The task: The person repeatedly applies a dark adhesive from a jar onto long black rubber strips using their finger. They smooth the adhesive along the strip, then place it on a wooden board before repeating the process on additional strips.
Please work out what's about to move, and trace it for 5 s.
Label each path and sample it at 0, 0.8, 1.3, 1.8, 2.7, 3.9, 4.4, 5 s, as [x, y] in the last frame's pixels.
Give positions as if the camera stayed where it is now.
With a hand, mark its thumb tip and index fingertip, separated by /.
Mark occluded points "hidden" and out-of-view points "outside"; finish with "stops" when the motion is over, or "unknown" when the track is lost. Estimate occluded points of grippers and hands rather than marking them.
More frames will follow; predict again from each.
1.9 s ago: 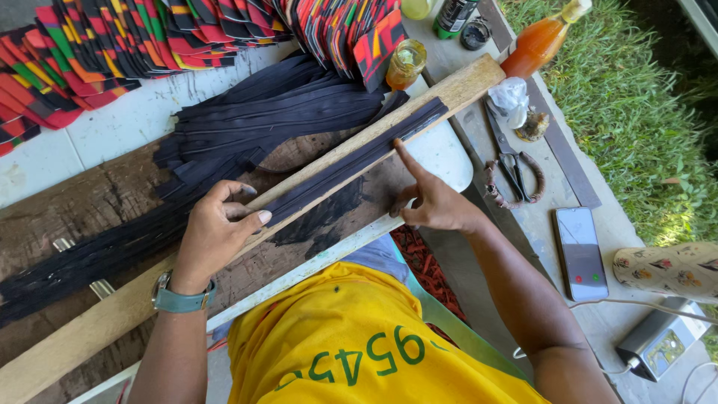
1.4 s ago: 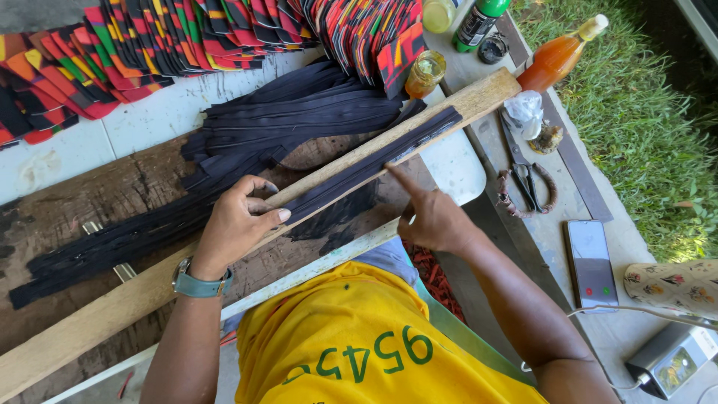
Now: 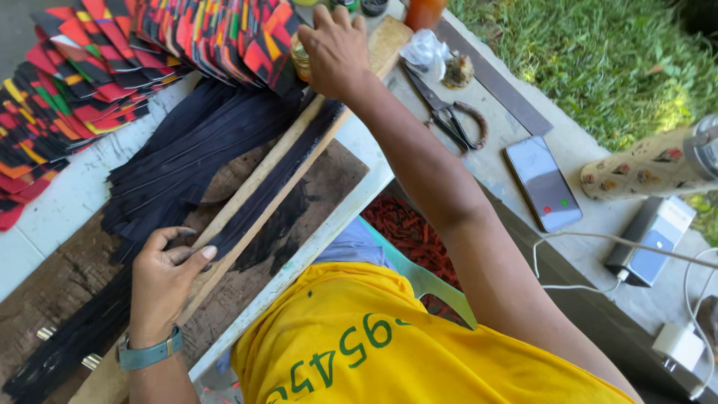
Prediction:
left hand: [212, 248]/[194, 231] [208, 254]/[188, 234] [208, 249]/[188, 231] [207, 253]/[179, 233] [210, 253]/[188, 229] [213, 250]/[185, 227] [208, 249]/[178, 227] [207, 247]/[178, 226]
right hand: [318, 69]/[309, 44] [314, 77]/[300, 59] [316, 141]/[306, 75] [331, 250]/[333, 182] [321, 225]/[310, 156] [277, 274]/[252, 204] [284, 274]/[257, 224] [272, 262]/[242, 231]

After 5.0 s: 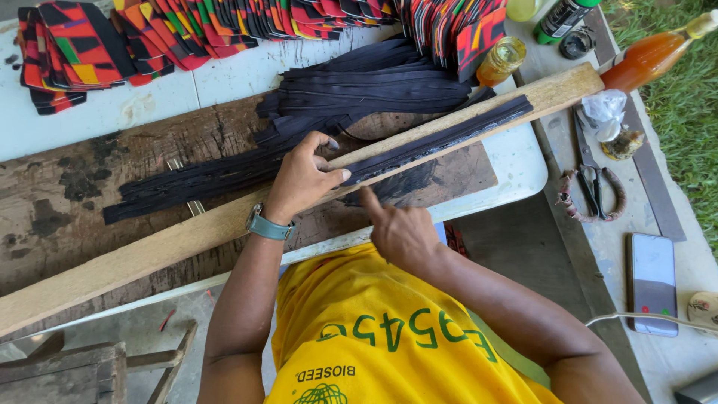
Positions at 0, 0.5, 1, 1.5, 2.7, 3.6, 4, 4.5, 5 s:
long black strip: [433, 144] [436, 137] [431, 140] [431, 139] [437, 143] [450, 141] [449, 141] [438, 138] [481, 119]
left hand: [347, 173]/[331, 144] [346, 170]/[332, 143] [345, 174]/[330, 144] [346, 174]/[331, 140] [350, 180]/[339, 153] [360, 179]/[347, 151] [360, 177]/[347, 149] [349, 183]/[337, 148] [382, 151]/[381, 110]
right hand: [384, 215]/[374, 175] [519, 69]/[519, 47] [506, 71]/[510, 49] [401, 226]/[411, 152] outside/[548, 395] outside outside outside [444, 188]/[473, 102]

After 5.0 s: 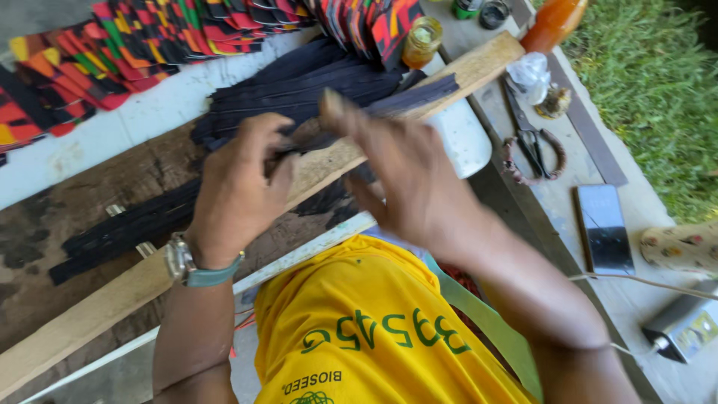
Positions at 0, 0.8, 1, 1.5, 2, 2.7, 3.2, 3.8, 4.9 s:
long black strip: [370, 112] [353, 24] [368, 87] [371, 116] [369, 120] [371, 124] stops
left hand: [295, 158]/[280, 119] [311, 118]/[279, 22] [280, 149]/[260, 92] [286, 172]/[260, 128] [297, 172]/[273, 135] [294, 174]/[278, 140] stops

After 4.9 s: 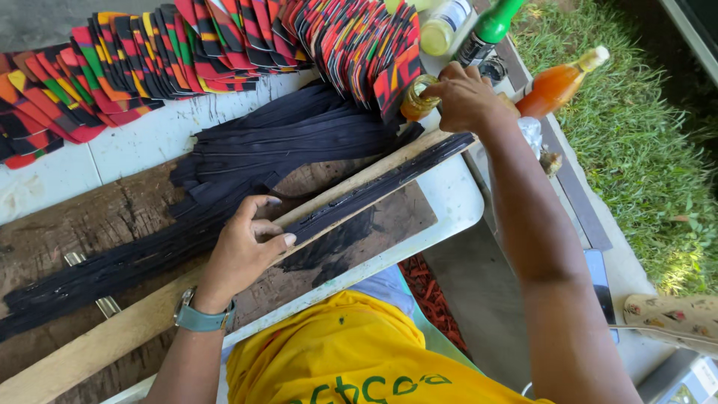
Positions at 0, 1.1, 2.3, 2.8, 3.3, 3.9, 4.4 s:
long black strip: [379, 189] [378, 195] [363, 205] [360, 207] [361, 206] [366, 205] [367, 216]
right hand: [456, 120]/[424, 94] [408, 250]/[402, 181] [346, 279]/[344, 213] [345, 269]/[335, 221] [336, 266]/[314, 226] [357, 253]/[348, 209] [336, 249]/[314, 193]

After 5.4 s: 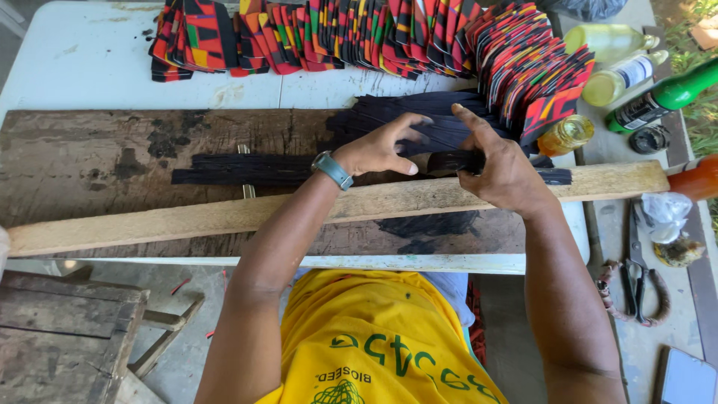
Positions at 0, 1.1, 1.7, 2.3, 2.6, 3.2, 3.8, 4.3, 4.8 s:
long black strip: [477, 166] [405, 146] [279, 152] [272, 143] stops
long black strip: hidden hidden hidden hidden hidden [566, 98] [503, 187] [505, 184] [498, 188]
left hand: [413, 173]/[429, 123] [349, 151]/[355, 116] [201, 155]/[197, 124] [187, 156]/[184, 131] [235, 131]/[223, 109] [510, 137]/[514, 100] [418, 198]/[413, 182] [417, 199]/[412, 177] [409, 195]/[408, 174]
right hand: [465, 177]/[459, 105] [458, 166]/[448, 96] [364, 155]/[344, 112] [384, 142]/[372, 100] [408, 169]/[409, 106] [579, 110]/[666, 33] [600, 187]/[660, 154] [601, 147]/[569, 125] [638, 164]/[604, 137]

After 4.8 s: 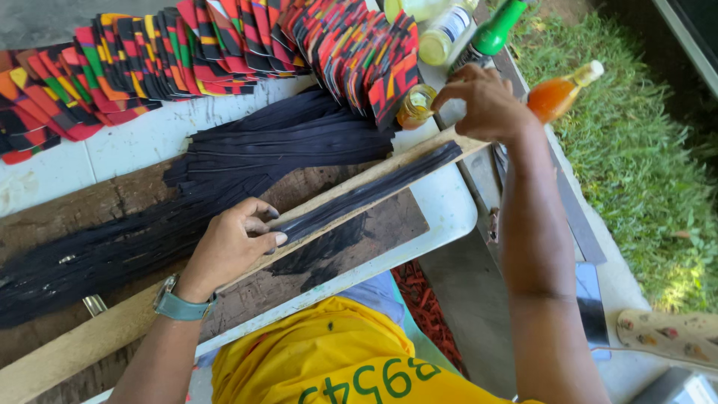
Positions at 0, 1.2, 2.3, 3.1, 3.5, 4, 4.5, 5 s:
long black strip: [368, 193] [367, 192] [367, 195] [367, 193] [363, 197] [356, 200] [334, 111] [385, 184]
left hand: [283, 238]/[273, 213] [282, 238]/[273, 211] [281, 238]/[270, 214] [284, 240]/[272, 213] [280, 244]/[268, 218] [280, 235]/[273, 206] [393, 187]/[319, 38] [309, 232]/[294, 177]
right hand: [473, 127]/[439, 109] [490, 220]/[477, 142] [436, 241]/[428, 172] [385, 267]/[385, 194] [345, 291]/[323, 223] [316, 238]/[287, 169] [378, 85]/outside [458, 145]/[491, 100]

